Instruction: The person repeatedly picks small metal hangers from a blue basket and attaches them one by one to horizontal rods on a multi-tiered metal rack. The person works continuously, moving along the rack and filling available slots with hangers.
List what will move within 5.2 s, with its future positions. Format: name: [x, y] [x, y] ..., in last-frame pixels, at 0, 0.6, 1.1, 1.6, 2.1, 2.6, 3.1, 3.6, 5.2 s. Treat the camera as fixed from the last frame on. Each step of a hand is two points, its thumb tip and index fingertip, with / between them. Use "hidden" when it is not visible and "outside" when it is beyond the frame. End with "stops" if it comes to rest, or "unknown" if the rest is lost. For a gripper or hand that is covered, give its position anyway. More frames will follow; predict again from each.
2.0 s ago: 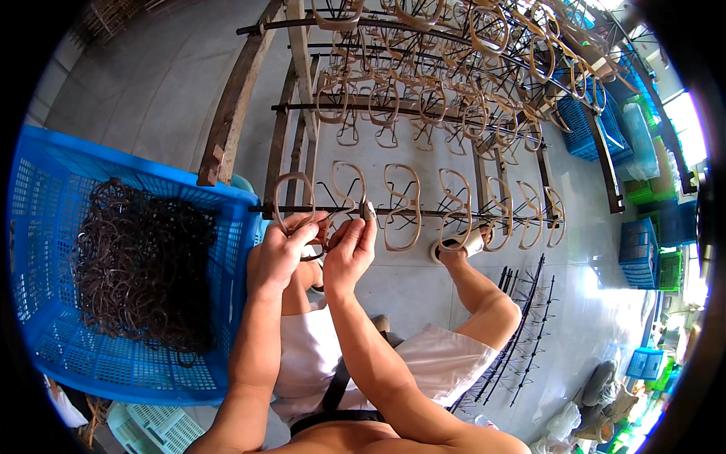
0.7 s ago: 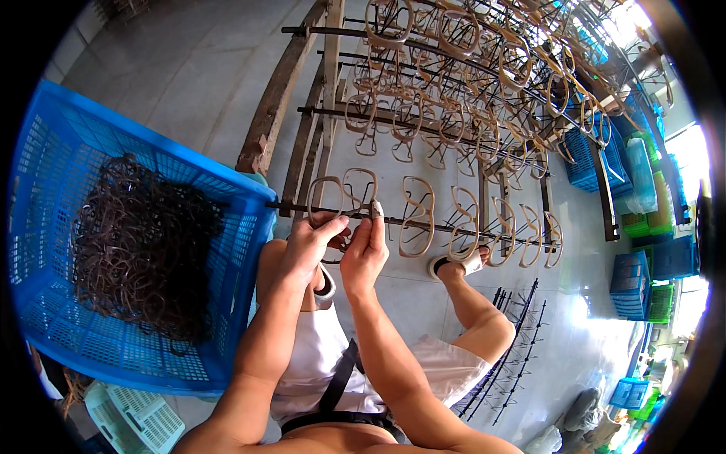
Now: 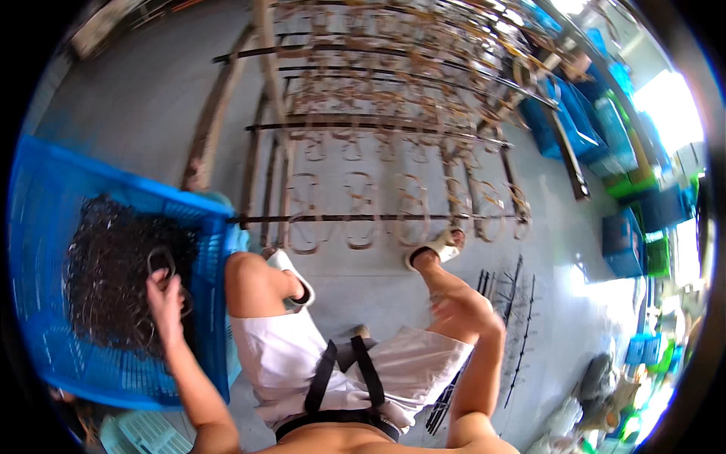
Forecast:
brown eyeglass frame: [168, 281] [210, 278] [401, 315] [512, 280] [508, 219] [510, 214] stops
left hand: [174, 280]/[169, 274] [220, 280]/[219, 273] [391, 331]/[390, 315] [386, 253]/[381, 238] [226, 230]/[215, 219] [176, 300]/[167, 299] [185, 315]/[173, 311] [166, 313]/[165, 305] [235, 313]/[220, 284]
right hand: [441, 303]/[438, 302] [520, 203]/[521, 206] [448, 295]/[476, 265] [508, 271]/[501, 276] [516, 218]/[510, 217] [520, 218]/[513, 217] [520, 218]/[515, 218] [508, 218]/[501, 214] [480, 236]/[470, 239]

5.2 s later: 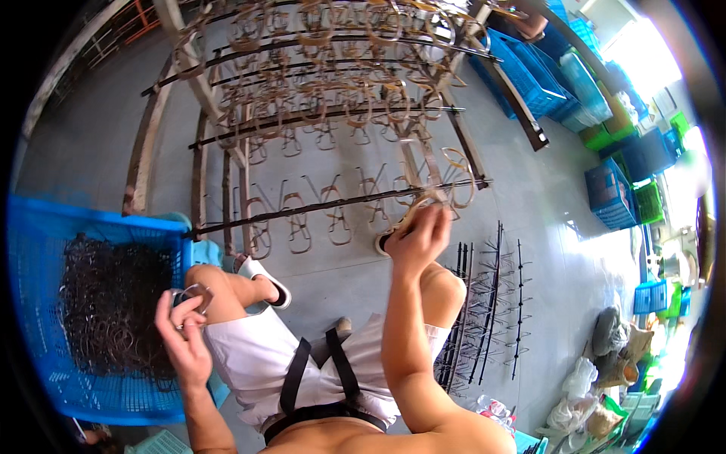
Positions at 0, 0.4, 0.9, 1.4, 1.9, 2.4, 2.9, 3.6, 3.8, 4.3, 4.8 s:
brown eyeglass frame: [417, 213] [427, 185] [423, 181] [420, 181] [413, 183] [420, 184] stops
brown eyeglass frame: [193, 302] [164, 313] [186, 332] [209, 310] [235, 287] [286, 277] [389, 211] [382, 186] [380, 186] [373, 189] [378, 192]
brown eyeglass frame: hidden hidden hidden hidden hidden hidden [278, 301] [203, 296] [176, 274] [219, 287] [263, 296]
left hand: [188, 319]/[171, 293] [152, 314]/[149, 298] [155, 318]/[149, 303] [173, 317]/[182, 315] [218, 336]/[217, 329] [262, 334]/[259, 324] [301, 319]/[295, 293] [209, 314]/[208, 315] [192, 308]/[191, 313] [217, 320]/[217, 325] [193, 298]/[215, 323]
right hand: [425, 211]/[414, 216] [443, 188]/[434, 186] [440, 185]/[428, 185] [438, 184]/[428, 186] [427, 185]/[417, 191] [432, 195]/[437, 193] [396, 229]/[399, 215] [402, 191]/[391, 195] [397, 191]/[386, 194] [388, 191]/[379, 197] [352, 237]/[370, 213]

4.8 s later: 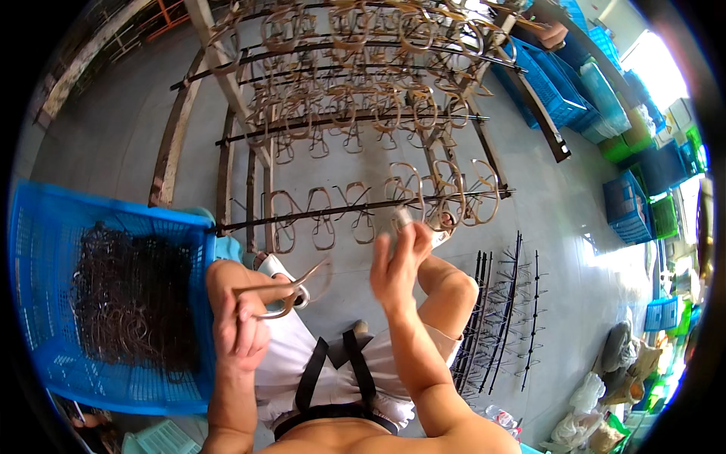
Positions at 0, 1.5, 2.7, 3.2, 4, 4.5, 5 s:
brown eyeglass frame: [289, 293] [366, 193] [358, 193] [344, 196] [356, 195] [363, 208] [363, 208]
brown eyeglass frame: hidden hidden hidden hidden hidden [172, 270] [164, 308]
brown eyeglass frame: hidden hidden hidden hidden hidden [165, 298] [148, 308]
left hand: [218, 291]/[240, 317] [178, 306]/[175, 301] [154, 311]/[148, 292] [175, 310]/[159, 296] [169, 307]/[167, 305] [152, 310]/[165, 309] [150, 333]/[158, 336]
right hand: [380, 239]/[398, 216] [382, 204]/[373, 211] [376, 197]/[365, 198] [356, 199]/[356, 197] [366, 190]/[364, 191] [339, 236]/[355, 221] [180, 276]/[185, 236]

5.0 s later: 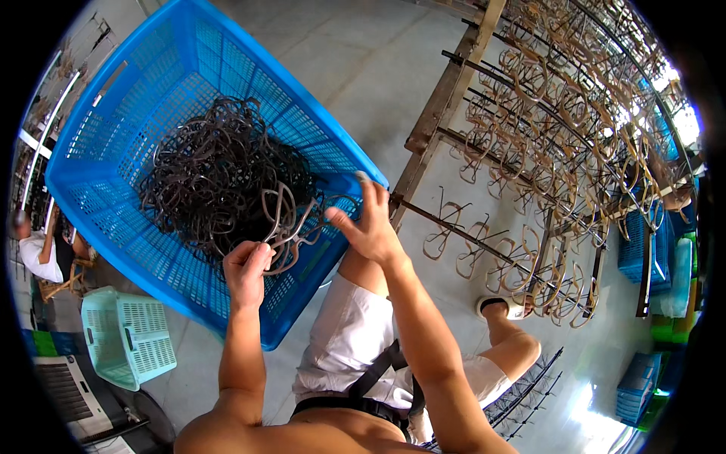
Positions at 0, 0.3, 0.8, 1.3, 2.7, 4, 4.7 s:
brown eyeglass frame: [297, 233] [295, 236] [286, 219] [285, 215] [482, 232] [486, 238] [486, 238]
brown eyeglass frame: [278, 221] [268, 227] [267, 243] [267, 229] [335, 233] [437, 267] [454, 214]
left hand: [261, 246]/[268, 254] [267, 253]/[269, 257] [237, 241]/[250, 254] [246, 241]/[263, 245] [315, 229]/[319, 240] [340, 244]/[347, 253] [257, 239]/[252, 220]
right hand: [334, 214]/[361, 183] [345, 201]/[349, 201] [316, 219]/[315, 197] [328, 228]/[341, 201] [484, 246]/[479, 240] [445, 261]/[434, 257] [455, 226]/[448, 224]

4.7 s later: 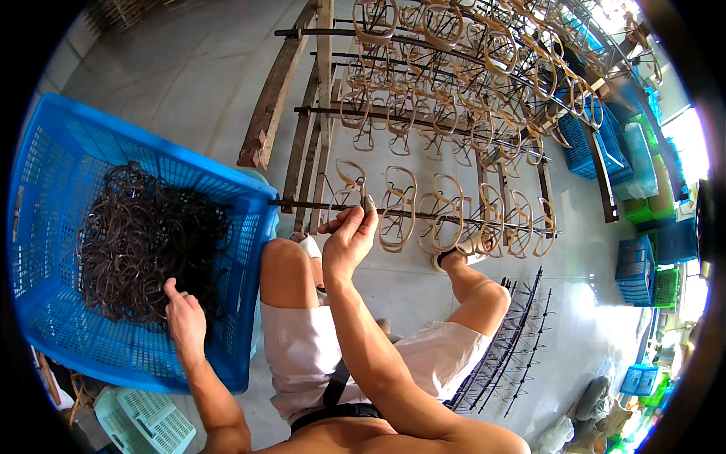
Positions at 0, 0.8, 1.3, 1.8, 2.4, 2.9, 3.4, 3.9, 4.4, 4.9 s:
black rod with wire clips: [424, 216] [424, 216] [424, 216] [424, 216] [424, 216] [433, 215] [437, 202] hidden hidden hidden
brown eyeglass frame: [349, 197] [350, 196] [334, 196] [335, 197] [341, 201] [341, 201] hidden hidden hidden hidden
brown eyeglass frame: hidden [227, 282] [225, 258] [246, 253] [326, 328] hidden hidden hidden hidden hidden
left hand: [183, 295]/[172, 279] [219, 278]/[212, 266] [203, 271]/[218, 272] [219, 266]/[235, 267] [303, 309]/[303, 312] [205, 265]/[191, 257] [300, 190]/[293, 187] unknown
right hand: [358, 208]/[351, 208] [354, 203]/[345, 207] [335, 206]/[332, 209] [336, 208]/[335, 206] [348, 312]/[345, 285] [537, 245]/[545, 234] [572, 252]/[580, 238] unknown

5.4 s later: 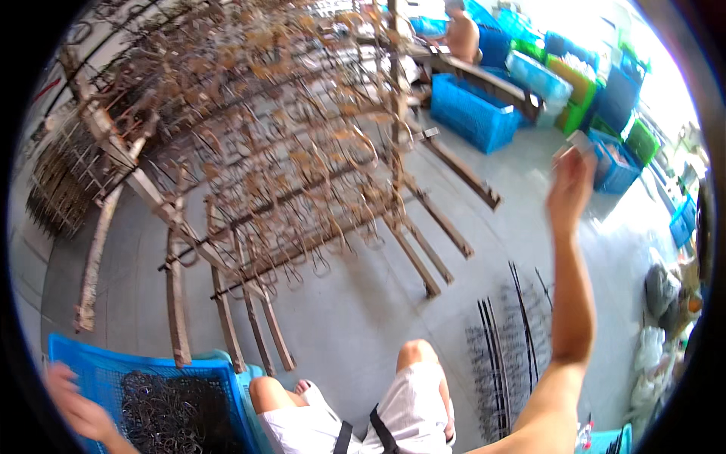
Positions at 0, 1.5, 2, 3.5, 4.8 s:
dark reddish rod with wire clips: hidden [511, 377] [508, 367] [339, 328] [286, 369]
left hand: [101, 397]/[108, 392] [387, 414]/[389, 402] [430, 412]/[435, 401] [268, 369]/[267, 363] [248, 453]/[238, 446]
right hand: [554, 152]/[561, 144] [519, 440]/[516, 448] [514, 426]/[513, 436] [466, 260]/[464, 246] [234, 429]/[238, 437]

